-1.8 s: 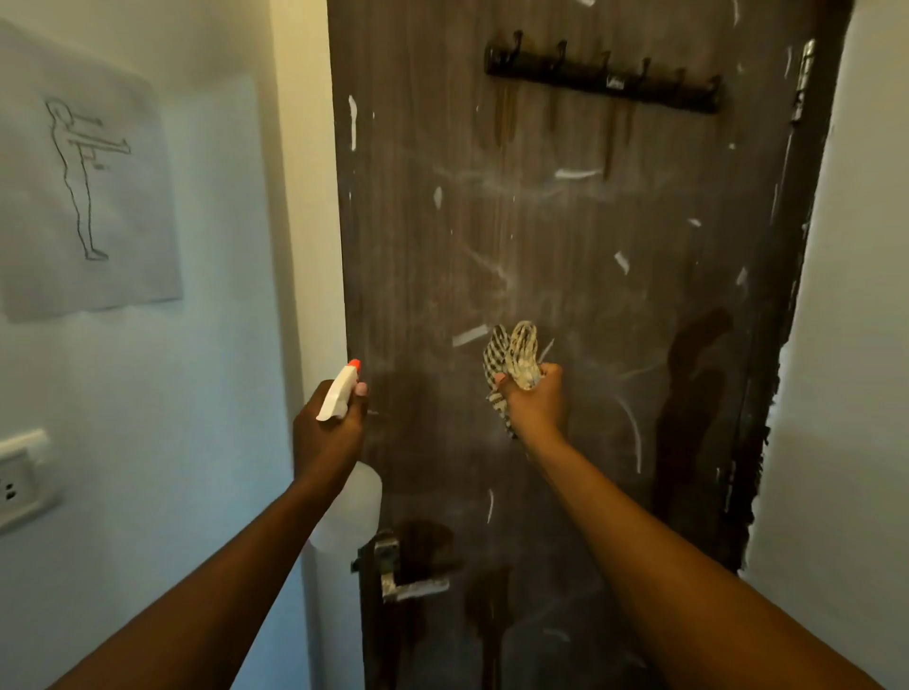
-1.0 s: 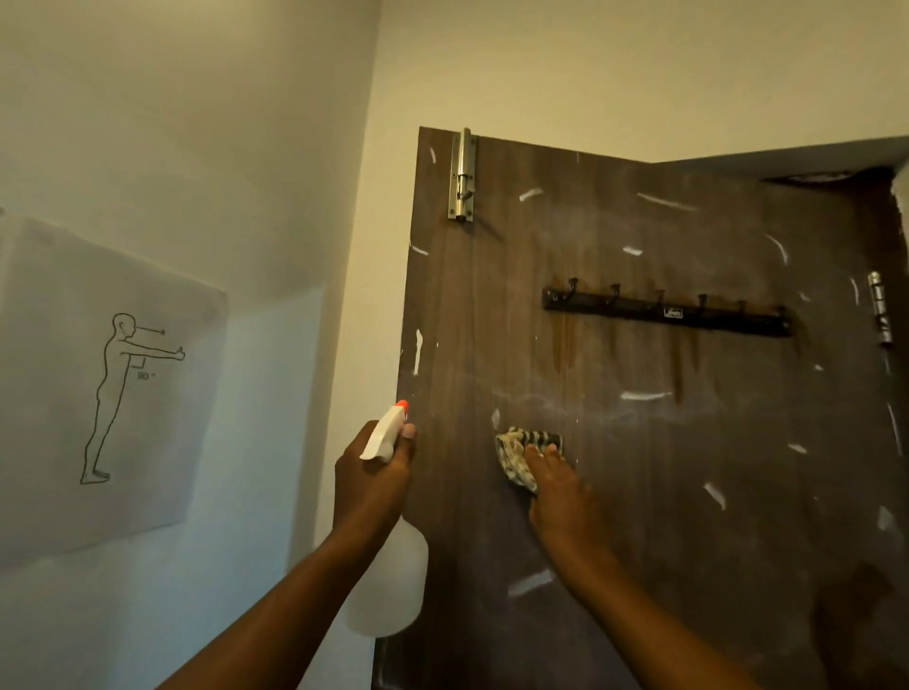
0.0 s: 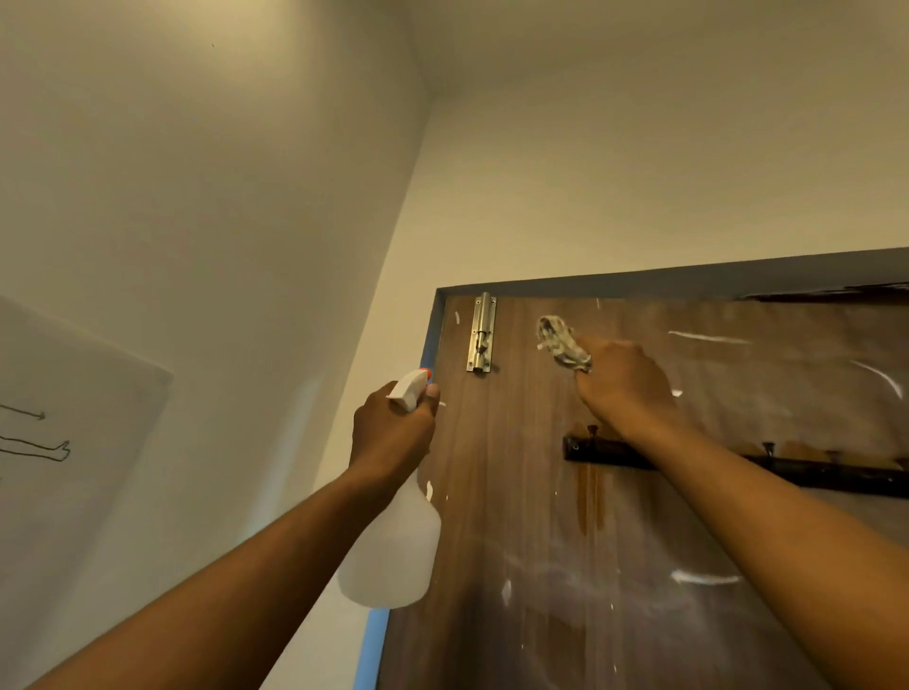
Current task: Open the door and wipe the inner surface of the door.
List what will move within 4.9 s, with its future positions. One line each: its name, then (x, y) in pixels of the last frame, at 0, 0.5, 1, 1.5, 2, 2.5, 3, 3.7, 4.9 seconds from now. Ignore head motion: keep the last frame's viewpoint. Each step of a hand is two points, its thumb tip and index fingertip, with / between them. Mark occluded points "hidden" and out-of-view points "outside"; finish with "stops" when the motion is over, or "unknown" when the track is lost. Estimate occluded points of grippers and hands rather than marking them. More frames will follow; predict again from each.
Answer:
white spray bottle with red nozzle: (395, 512) (396, 470) (382, 444) (367, 453) (390, 470) (401, 493) (421, 497) (466, 468) (557, 444)
checkered cloth: (562, 343) (502, 316) (458, 341) (455, 365) (464, 365) (464, 404) (504, 415) (521, 331) (639, 356)
dark brown wooden door: (646, 519) (600, 474) (609, 441) (623, 439) (687, 488) stops
left hand: (439, 383)/(417, 374) (428, 367)/(417, 376) (403, 348)/(396, 347) (391, 358)/(390, 349) (414, 375)/(411, 379) (428, 396)/(416, 396) (451, 405)/(441, 405) (494, 382)/(480, 377) (601, 361)/(578, 351)
right hand: (585, 362)/(566, 339) (522, 331)/(517, 322) (448, 358)/(445, 331) (445, 387)/(452, 349) (446, 384)/(452, 354) (439, 428)/(450, 390) (510, 428)/(505, 390) (519, 335)/(519, 313) (647, 363)/(636, 341)

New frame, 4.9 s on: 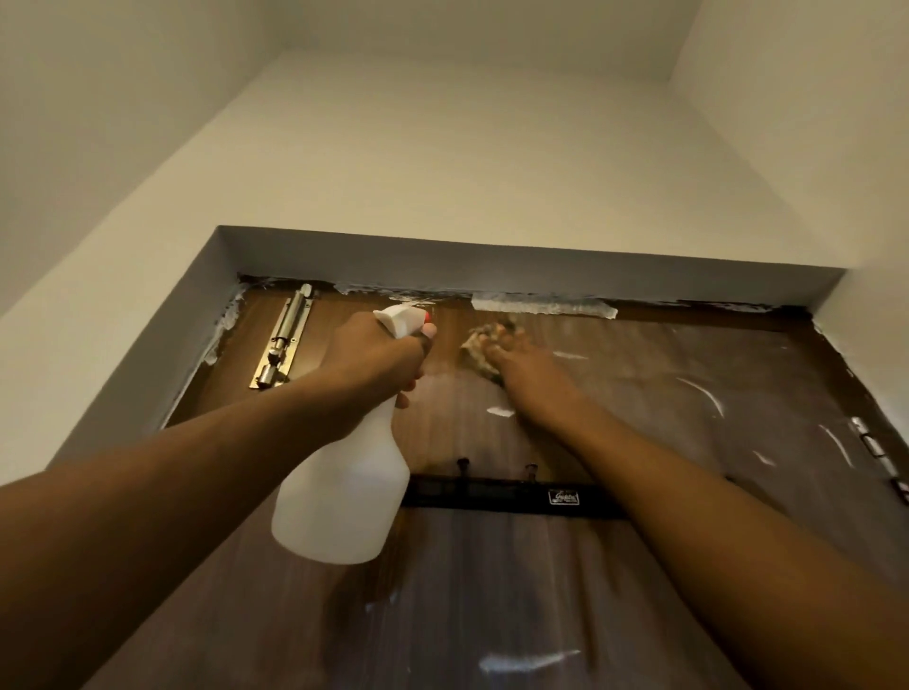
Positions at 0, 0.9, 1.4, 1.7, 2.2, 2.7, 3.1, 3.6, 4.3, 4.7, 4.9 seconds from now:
white spray bottle with red nozzle: (355, 455) (474, 449) (561, 438) (599, 442) (666, 450) (729, 523) (724, 568) (620, 549) (588, 565) (542, 564) (524, 574)
checkered cloth: (487, 347) (574, 344) (647, 355) (693, 329) (766, 334) (771, 354) (786, 377) (783, 388) (704, 438) (635, 414) (666, 431)
left hand: (433, 324)/(406, 316) (549, 331)/(519, 335) (640, 327)/(598, 337) (681, 326)/(638, 341) (738, 330)/(702, 345) (793, 376)/(745, 389) (785, 420)/(727, 419) (690, 392)/(642, 398) (645, 394)/(617, 412) (613, 400)/(568, 407) (595, 399)/(556, 406)
right hand: (496, 356)/(486, 329) (581, 353)/(560, 327) (660, 360)/(632, 336) (691, 337)/(682, 315) (776, 346)/(757, 314) (786, 371)/(757, 330) (793, 394)/(777, 351) (790, 418)/(774, 362) (721, 462)/(690, 418) (643, 435)/(619, 391) (680, 445)/(653, 405)

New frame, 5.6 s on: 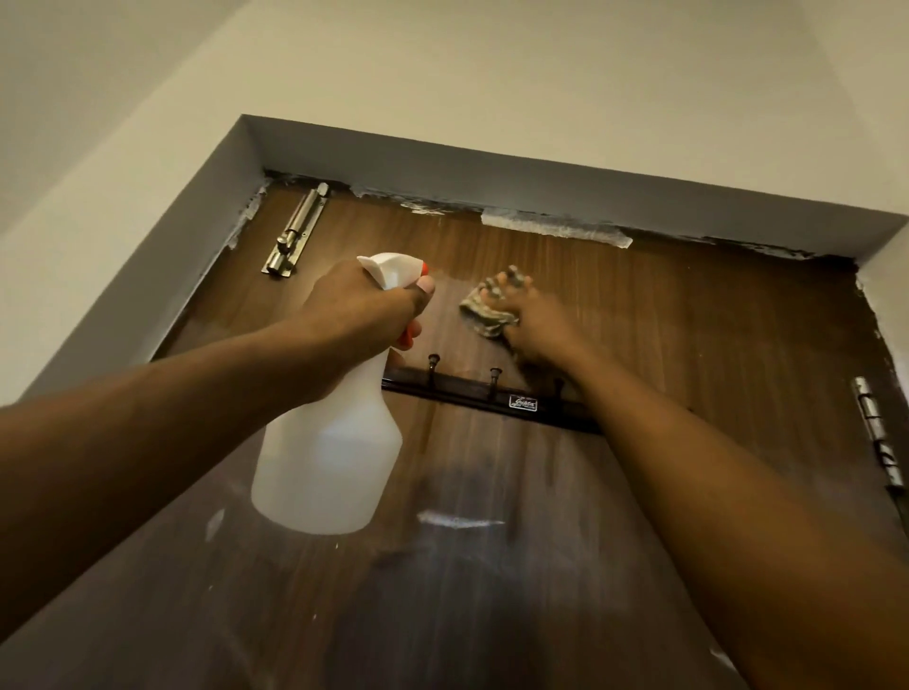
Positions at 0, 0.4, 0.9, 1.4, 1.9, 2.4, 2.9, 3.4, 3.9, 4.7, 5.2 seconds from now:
white spray bottle with red nozzle: (341, 418) (263, 420) (178, 415) (125, 428) (27, 454) (39, 400) (162, 439) (343, 461) (455, 490) (256, 458) (84, 458)
checkered cloth: (491, 303) (465, 298) (406, 284) (361, 274) (305, 300) (279, 318) (391, 328) (562, 360) (727, 407) (477, 350) (306, 319)
left hand: (434, 273)/(408, 277) (361, 274)/(339, 276) (283, 262)/(271, 249) (223, 277)/(213, 270) (173, 291)/(169, 289) (165, 238)/(180, 250) (270, 288)/(266, 291) (444, 307)/(419, 321) (549, 335)/(518, 327) (355, 293)/(333, 293) (209, 294)/(197, 293)
right hand: (505, 325)/(482, 292) (486, 316)/(459, 281) (422, 298)/(404, 272) (361, 277)/(370, 274) (287, 300)/(290, 286) (278, 312)/(284, 301) (405, 337)/(398, 329) (581, 376)/(573, 370) (771, 446)/(728, 434) (518, 355)/(486, 357) (299, 321)/(318, 307)

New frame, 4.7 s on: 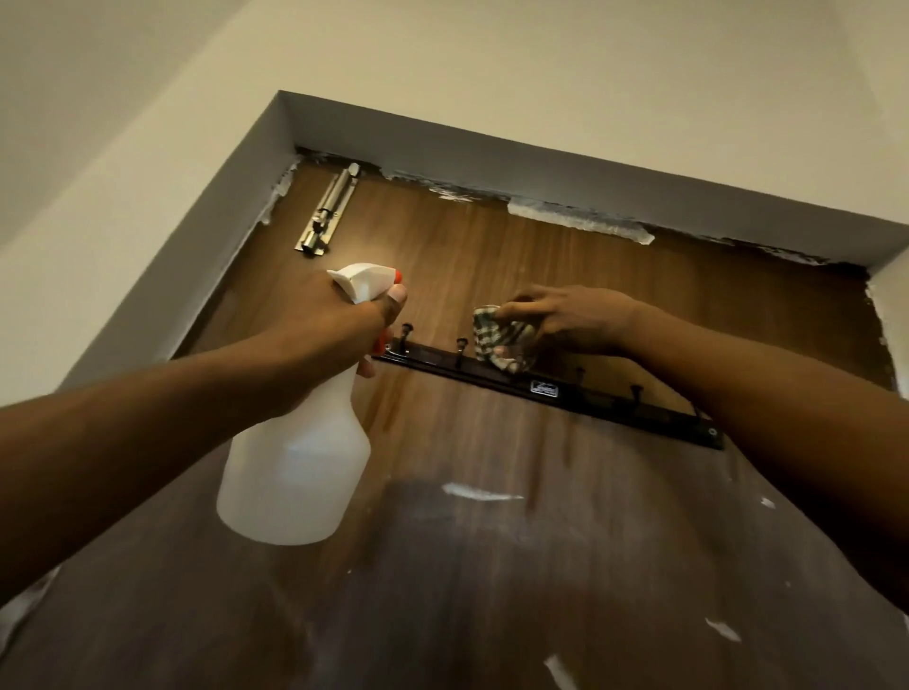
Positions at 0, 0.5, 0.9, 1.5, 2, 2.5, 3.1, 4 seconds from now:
white spray bottle with red nozzle: (308, 427) (152, 418) outside outside (107, 546) (229, 570) (354, 589) (485, 616)
checkered cloth: (501, 337) (339, 299) (198, 446) (183, 454) (324, 428) (478, 431) (529, 421) (703, 469)
left hand: (405, 280)/(380, 277) (267, 272)/(249, 270) (177, 379)/(161, 349) (136, 381)/(134, 374) (238, 398)/(234, 391) (340, 425)/(329, 423) (444, 445)/(428, 433) (559, 471)/(520, 451)
right hand: (541, 344)/(509, 345) (334, 301)/(351, 287) (183, 475)/(191, 447) (166, 500)/(178, 442) (317, 464)/(327, 414) (456, 453)/(478, 408) (498, 440)/(525, 398) (660, 476)/(691, 432)

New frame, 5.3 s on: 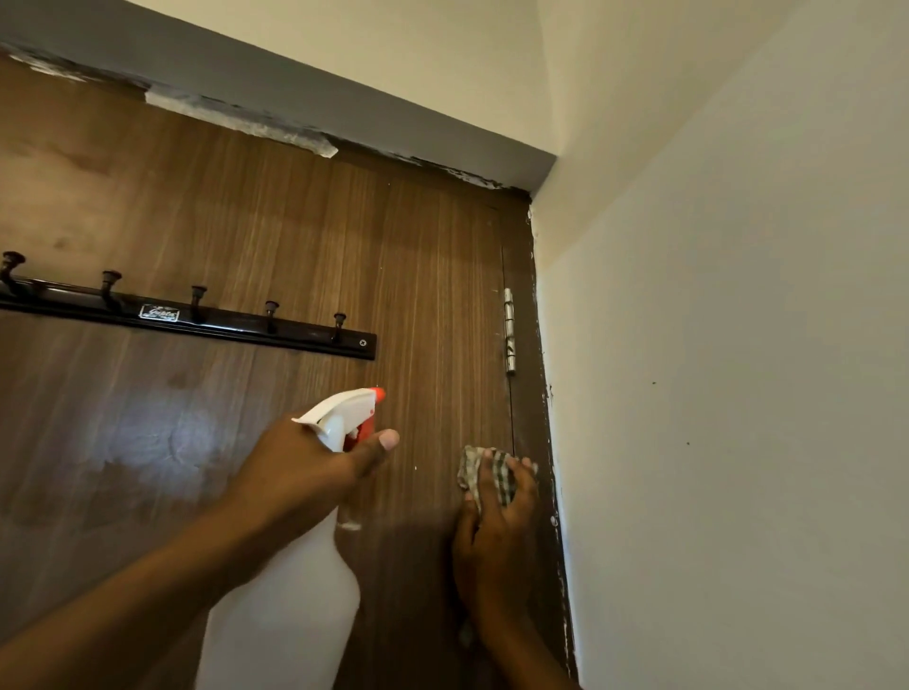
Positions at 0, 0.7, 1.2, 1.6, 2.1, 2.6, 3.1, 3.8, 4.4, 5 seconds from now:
white spray bottle with red nozzle: (295, 569) outside outside outside outside outside outside outside hidden hidden
checkered cloth: (491, 477) (504, 427) (459, 523) (413, 475) (313, 494) (237, 516) (132, 531) (68, 595) outside outside
left hand: (385, 423)/(345, 390) (364, 514)/(336, 482) (360, 655)/(315, 609) outside/(208, 635) (73, 658)/(97, 576) outside/(13, 562) outside outside outside outside
right hand: (471, 486)/(488, 455) (483, 449)/(503, 410) (445, 557)/(455, 502) (391, 508)/(411, 455) (295, 538)/(306, 474) (216, 564)/(230, 498) (113, 583)/(122, 505) (38, 660)/(66, 570) outside outside

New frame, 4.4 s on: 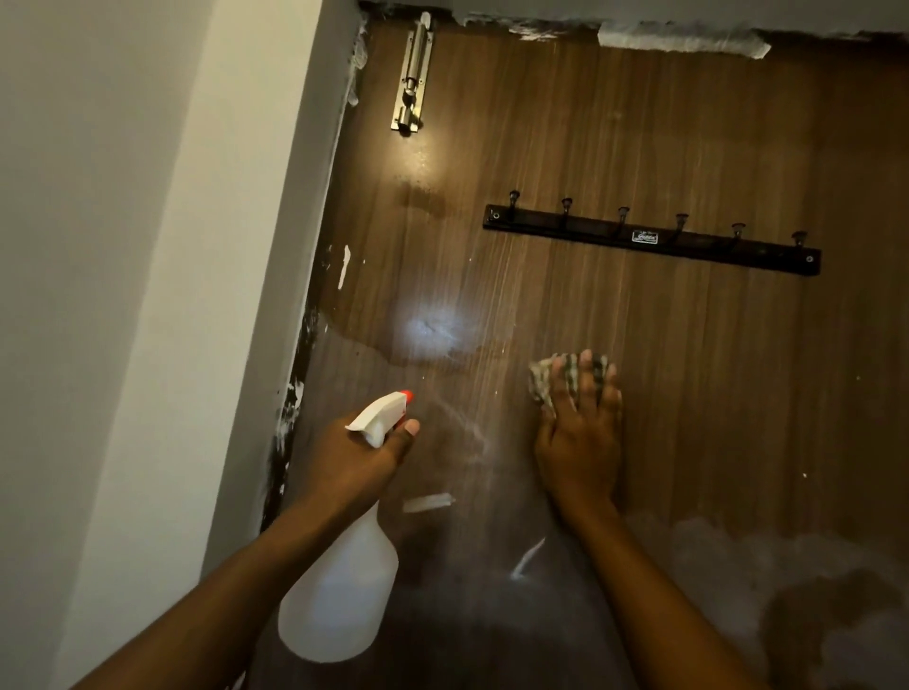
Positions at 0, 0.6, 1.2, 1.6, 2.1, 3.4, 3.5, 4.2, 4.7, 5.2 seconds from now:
white spray bottle with red nozzle: (349, 548) (271, 521) (220, 519) (212, 519) (165, 544) (276, 579) (280, 583) (348, 601) (412, 618) (503, 653)
checkered cloth: (568, 381) (483, 358) (382, 348) (373, 315) (357, 372) (387, 488) (444, 490) (507, 455) (559, 479) (613, 532)
left hand: (413, 420)/(388, 405) (336, 399)/(316, 388) (284, 393)/(269, 379) (272, 393)/(259, 379) (237, 413)/(232, 393) (336, 462)/(322, 441) (347, 464)/(334, 445) (411, 485)/(394, 462) (476, 501)/(453, 475) (568, 534)/(534, 506)
right hand: (554, 407)/(566, 365) (461, 378)/(478, 340) (365, 376)/(373, 334) (355, 343)/(365, 299) (351, 403)/(350, 357) (379, 520)/(373, 476) (441, 516)/(440, 473) (489, 479)/(503, 435) (544, 506)/(554, 463) (597, 567)/(604, 519)

